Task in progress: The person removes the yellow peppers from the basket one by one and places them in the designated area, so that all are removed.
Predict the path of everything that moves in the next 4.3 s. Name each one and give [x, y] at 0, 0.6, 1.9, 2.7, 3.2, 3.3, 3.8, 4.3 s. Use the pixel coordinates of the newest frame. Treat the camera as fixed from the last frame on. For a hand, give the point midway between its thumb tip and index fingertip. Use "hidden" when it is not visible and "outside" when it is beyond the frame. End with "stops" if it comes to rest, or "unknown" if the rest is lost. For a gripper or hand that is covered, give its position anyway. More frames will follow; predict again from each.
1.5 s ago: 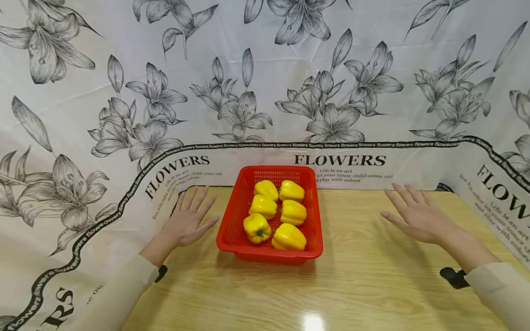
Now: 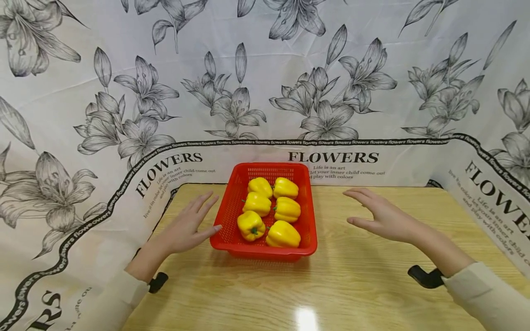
yellow bell pepper: [283, 234] [283, 234] [283, 234] [280, 233] [278, 232] [278, 232] [277, 231] [277, 225]
left hand: [228, 211] [235, 214] [239, 222] stops
right hand: [352, 204] [328, 208] [285, 229] [284, 233] [283, 230] [283, 229] [283, 227] [287, 220]

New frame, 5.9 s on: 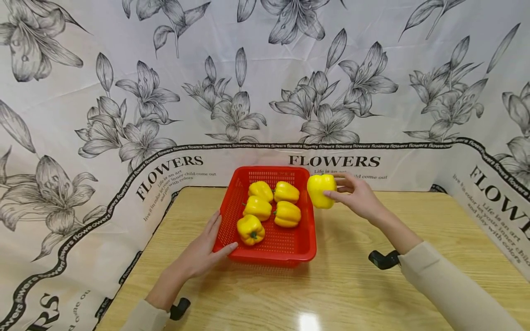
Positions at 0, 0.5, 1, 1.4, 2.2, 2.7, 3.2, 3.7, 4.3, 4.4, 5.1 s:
yellow bell pepper: [322, 191] [332, 190] [334, 195] stops
right hand: [335, 183] [344, 182] [347, 188] [344, 189] [344, 188] [345, 188] [350, 192] [350, 196] [340, 202] [339, 202] [317, 205]

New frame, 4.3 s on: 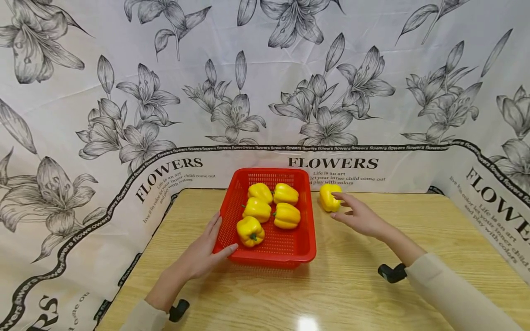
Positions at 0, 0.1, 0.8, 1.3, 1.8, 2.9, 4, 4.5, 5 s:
right hand: [339, 203] [338, 203] [316, 207] [300, 211] [289, 212] [287, 215] [284, 221] [282, 218] [283, 211]

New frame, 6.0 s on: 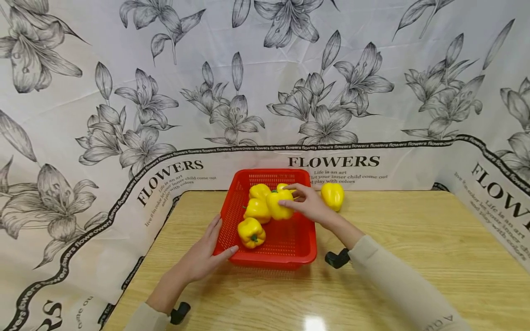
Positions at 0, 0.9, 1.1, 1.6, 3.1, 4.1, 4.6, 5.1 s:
yellow bell pepper: [280, 205] [297, 200] [301, 199] [318, 193] [362, 182] [360, 193] [357, 196] [357, 197]
right hand: [289, 195] [307, 191] [311, 190] [328, 183] [375, 172] [374, 182] [370, 186] [371, 186]

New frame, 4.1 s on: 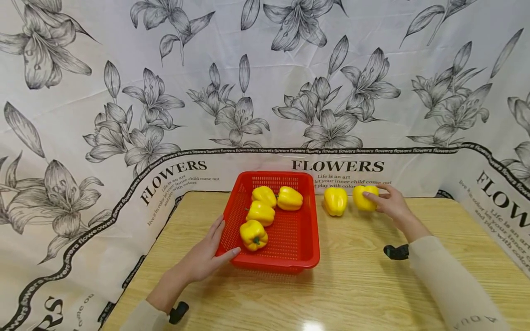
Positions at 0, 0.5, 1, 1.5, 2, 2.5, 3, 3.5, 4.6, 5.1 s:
right hand: [378, 187] [374, 191] [375, 191] [377, 191] [381, 192] [384, 188] [369, 189] [346, 197] [289, 221] [272, 231]

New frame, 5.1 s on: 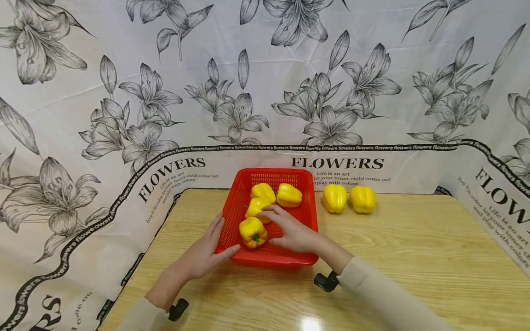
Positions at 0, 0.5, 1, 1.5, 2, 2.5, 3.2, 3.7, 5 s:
yellow bell pepper: [253, 233] [253, 233] [254, 236] [256, 239] [258, 240] [266, 228] [287, 216] [304, 211] [366, 204]
right hand: [271, 228] [266, 232] [266, 232] [264, 239] [264, 236] [274, 218] [296, 206] [312, 202] [374, 194]

